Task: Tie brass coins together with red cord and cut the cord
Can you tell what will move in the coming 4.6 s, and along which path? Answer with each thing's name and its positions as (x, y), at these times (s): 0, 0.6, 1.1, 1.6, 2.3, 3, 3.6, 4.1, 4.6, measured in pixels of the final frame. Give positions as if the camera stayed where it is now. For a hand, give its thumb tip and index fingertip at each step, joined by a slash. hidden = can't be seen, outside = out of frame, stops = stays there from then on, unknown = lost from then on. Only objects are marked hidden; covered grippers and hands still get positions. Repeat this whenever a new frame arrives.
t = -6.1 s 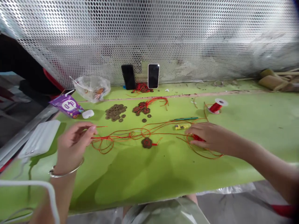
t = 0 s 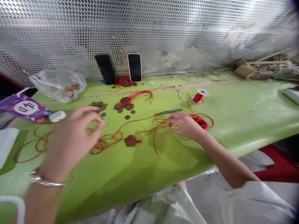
long loose red cord: (96, 146) (96, 146) (96, 146) (96, 146) (42, 161) (19, 168) outside outside (50, 133)
tiny red cord snippet: hidden hidden hidden hidden hidden hidden hidden (56, 157) (78, 149)
right hand: (169, 127)/(168, 124) (162, 131)/(162, 132) (177, 131)/(173, 132) (168, 136)/(167, 138) (158, 136)/(156, 138) (159, 115)/(158, 114) (170, 113)/(175, 114) (174, 112)/(180, 114) unknown

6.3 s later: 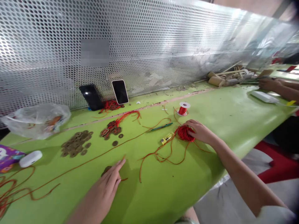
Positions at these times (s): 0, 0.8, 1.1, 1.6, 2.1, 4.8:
tiny red cord snippet: (124, 180) (139, 190) (136, 185) (137, 184) hidden hidden
left hand: (120, 183)/(125, 163) (132, 188)/(144, 174) (126, 183)/(138, 172) (129, 183)/(136, 183) (122, 173)/(123, 175) unknown
right hand: (189, 131)/(182, 127) (170, 158)/(171, 162) (177, 145)/(177, 147) (172, 172)/(174, 176) (147, 162)/(149, 161) (176, 133)/(176, 132)

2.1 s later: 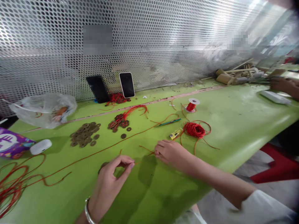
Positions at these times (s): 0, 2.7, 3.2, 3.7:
short length of red cord: hidden (182, 117) (173, 103) (115, 128)
right hand: (156, 155)/(157, 154) (184, 129)/(184, 128) (183, 100)/(184, 100) (134, 112)/(136, 111)

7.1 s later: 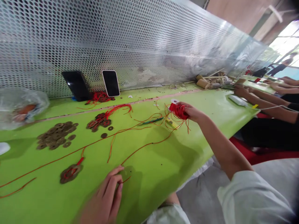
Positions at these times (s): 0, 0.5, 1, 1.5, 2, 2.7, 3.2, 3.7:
coiled bundle of red cord: (180, 111) (153, 112) stops
yellow lighter: (172, 124) (172, 124) (174, 124) (186, 121) (187, 125) (189, 121) (129, 150) (135, 134)
tiny red cord snippet: (127, 179) (129, 179) (130, 175) hidden hidden hidden (113, 182) hidden
left hand: (121, 185)/(123, 185) (124, 186)/(127, 177) (125, 181)/(127, 178) (118, 184)/(120, 182) (116, 184)/(116, 185) (113, 186)/(114, 186) (108, 194)/(110, 188) unknown
right hand: (176, 109)/(174, 107) (158, 110)/(153, 101) (174, 125)/(175, 123) (179, 123)/(181, 122) (180, 124)/(182, 121) (181, 120)/(179, 123) (131, 153)/(132, 158) (135, 137)/(137, 141)

